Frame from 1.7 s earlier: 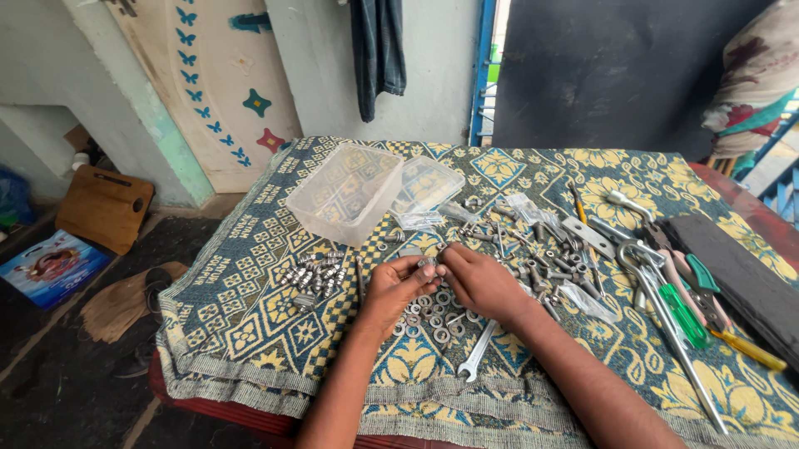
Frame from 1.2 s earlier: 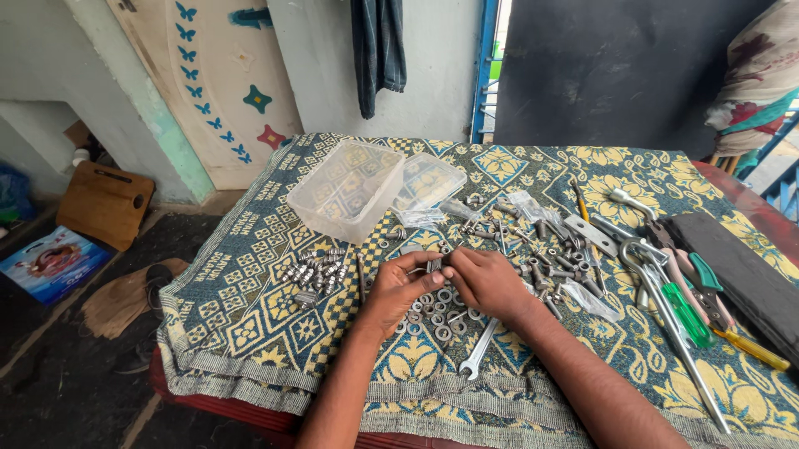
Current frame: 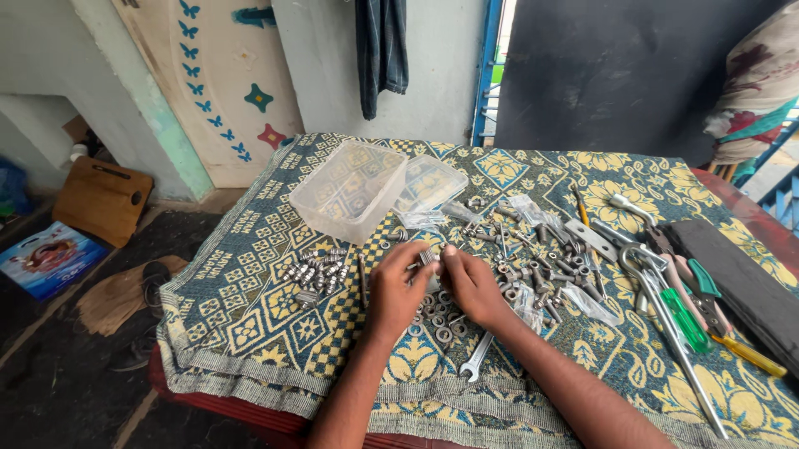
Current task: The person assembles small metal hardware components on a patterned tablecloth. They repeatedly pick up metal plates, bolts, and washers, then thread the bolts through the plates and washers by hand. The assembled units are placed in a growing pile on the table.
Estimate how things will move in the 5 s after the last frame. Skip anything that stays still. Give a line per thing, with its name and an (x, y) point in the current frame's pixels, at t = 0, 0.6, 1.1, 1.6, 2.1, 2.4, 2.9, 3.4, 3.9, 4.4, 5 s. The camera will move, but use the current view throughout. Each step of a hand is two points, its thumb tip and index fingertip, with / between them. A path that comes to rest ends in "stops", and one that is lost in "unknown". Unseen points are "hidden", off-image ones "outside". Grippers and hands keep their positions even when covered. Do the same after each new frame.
bolt stacked with washers: (428, 257) (280, 273) (295, 281) stops
left hand: (433, 270)/(427, 248) (290, 273)/(285, 257) (302, 287)/(293, 276) (325, 277)/(318, 259) (390, 261)/(400, 260) (392, 277)/(395, 278) (391, 272)/(392, 269) (411, 264)/(405, 259) (414, 275)/(415, 260) (457, 286)/(472, 273) (440, 278)/(450, 267)
right hand: (451, 253)/(444, 275) (437, 261)/(442, 279) (480, 230)/(468, 251) (449, 270)/(458, 268) (445, 281)/(455, 272) (445, 279)/(454, 271) (453, 276)/(453, 271) (455, 276)/(455, 271) (493, 244)/(497, 240) (570, 241)/(563, 237) (561, 273)/(556, 260)

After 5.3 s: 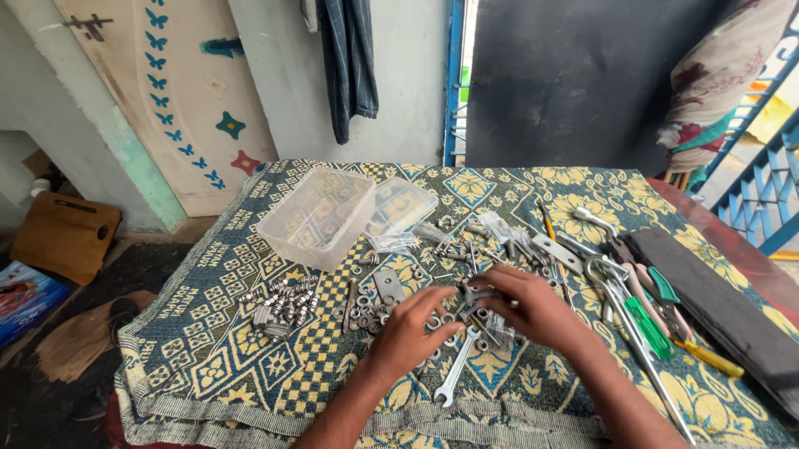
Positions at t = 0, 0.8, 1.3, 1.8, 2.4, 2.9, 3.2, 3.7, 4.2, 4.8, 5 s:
left hand: (459, 328)/(456, 295) (439, 320)/(448, 305) (433, 298)/(435, 278) (413, 297)/(414, 284) (417, 300)/(419, 287) (422, 304)/(425, 288) (454, 341)/(451, 311) (434, 312)/(431, 297) (399, 288)/(399, 282) (413, 296)/(398, 257) (422, 302)/(415, 276)
right hand: (484, 307)/(478, 287) (452, 319)/(458, 305) (515, 269)/(509, 261) (533, 272)/(547, 258) (498, 300)/(495, 285) (504, 292)/(502, 279) (457, 319)/(461, 323) (494, 265)/(500, 266) (479, 232)/(472, 209) (428, 251)/(426, 246) (420, 298)/(419, 290)

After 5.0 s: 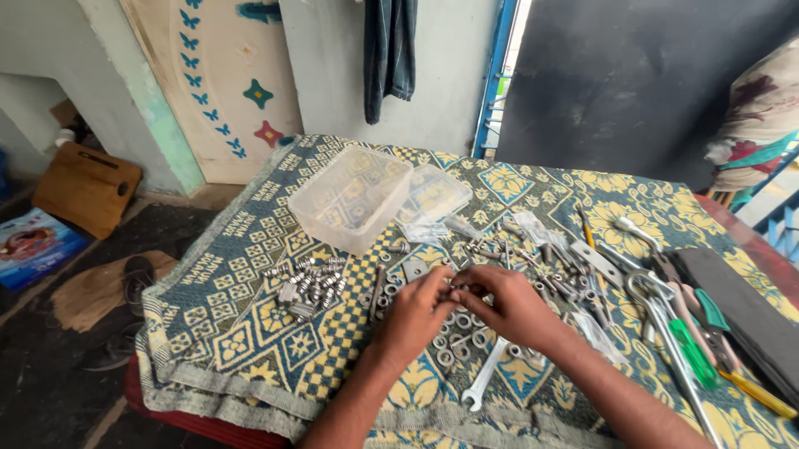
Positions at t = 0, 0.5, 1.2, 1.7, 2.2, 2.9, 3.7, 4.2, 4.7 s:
steel bolt with washers: (452, 289) hidden hidden (457, 299) (457, 304) (460, 329) (450, 336) (444, 341) (443, 338)
left hand: (457, 301)/(453, 273) (459, 312)/(459, 272) (455, 308)/(452, 266) (455, 308)/(451, 268) (455, 310)/(454, 267) (401, 289)/(409, 283) (412, 328)/(417, 308) (433, 317)/(435, 305) (435, 331)/(445, 323)
right hand: (458, 298)/(457, 288) (466, 316)/(463, 285) (468, 317)/(469, 277) (463, 308)/(465, 292) (466, 302)/(467, 298) (463, 329)/(457, 322) (452, 349)/(451, 324) (440, 364)/(444, 323) (447, 354)/(451, 307)

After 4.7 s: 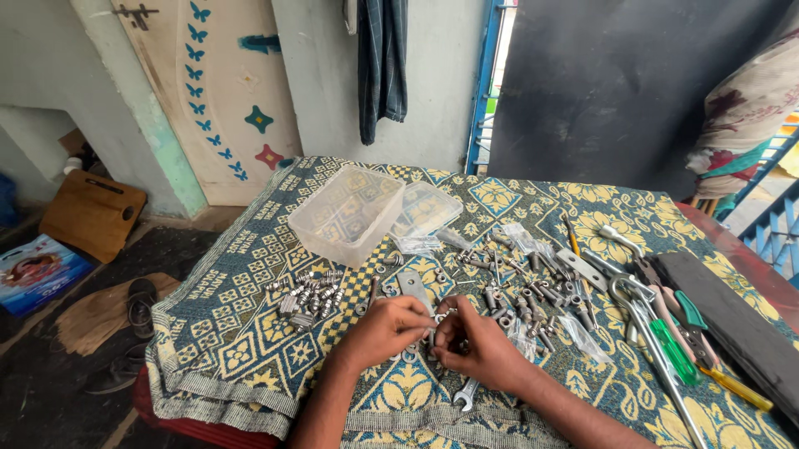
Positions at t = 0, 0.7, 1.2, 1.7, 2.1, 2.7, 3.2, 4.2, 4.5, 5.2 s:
left hand: (424, 333)/(434, 325) (426, 345)/(436, 337) (409, 368)/(408, 350) (419, 322)/(415, 317) (435, 335)/(433, 329) (434, 355)/(438, 343) (423, 333)/(427, 329) (423, 344)/(427, 337) (431, 357)/(431, 341) (430, 362)/(429, 345)
right hand: (437, 355)/(439, 309) (432, 361)/(439, 316) (439, 367)/(430, 345) (434, 363)/(431, 339) (430, 357)/(438, 320) (437, 361)/(436, 316) (432, 361)/(429, 332) (428, 365)/(425, 334) (430, 363)/(427, 318) (460, 341)/(450, 324)

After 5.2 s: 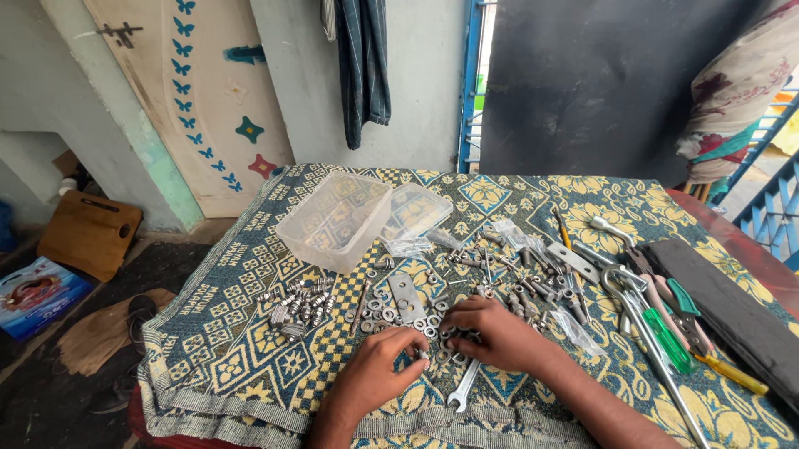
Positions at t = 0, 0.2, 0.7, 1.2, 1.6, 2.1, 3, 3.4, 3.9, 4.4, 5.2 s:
left hand: (424, 366)/(423, 349) (427, 368)/(426, 340) (383, 332)/(393, 320) (388, 343)/(385, 332) (412, 347)/(408, 323) (435, 365)/(435, 341) (405, 371)/(397, 366) (426, 361)/(427, 349) (425, 361)/(421, 349) (428, 372)/(425, 350) (429, 372)/(428, 348)
right hand: (454, 343)/(444, 326) (445, 348)/(437, 323) (466, 332)/(442, 326) (461, 336)/(458, 322) (432, 368)/(422, 338) (438, 370)/(421, 307) (422, 368)/(418, 352) (427, 366)/(431, 352) (457, 336)/(447, 321) (475, 337)/(466, 319) (468, 333)/(467, 322)

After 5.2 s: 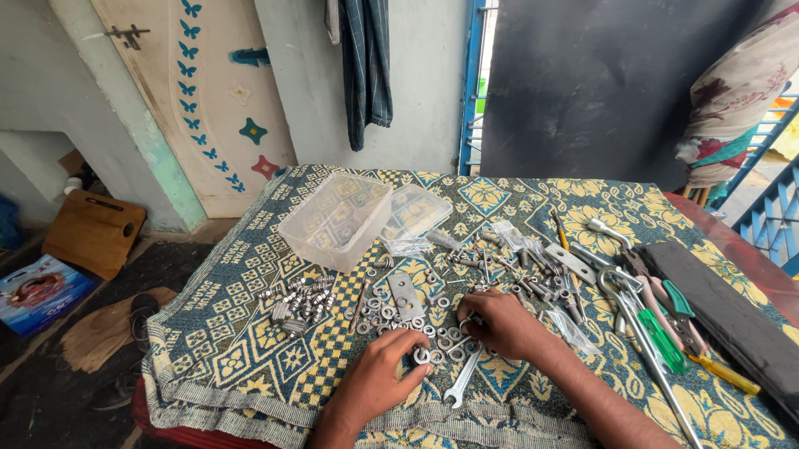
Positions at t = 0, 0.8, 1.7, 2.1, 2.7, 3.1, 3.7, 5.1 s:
small steel washer: (476, 319) (425, 344) hidden hidden hidden hidden hidden hidden
left hand: (427, 368)/(426, 345) (428, 368)/(419, 328) (423, 371)/(424, 346) (428, 372)/(428, 348) (426, 369)/(425, 343) (426, 370)/(425, 345) (427, 367)/(417, 330) (426, 369)/(423, 346)
right hand: (465, 330)/(465, 320) (428, 344)/(422, 339) (459, 342)/(449, 329) (443, 342)/(438, 338) (460, 349)/(454, 343) (479, 355)/(469, 348) (428, 366)/(426, 349) (439, 347)/(458, 348)

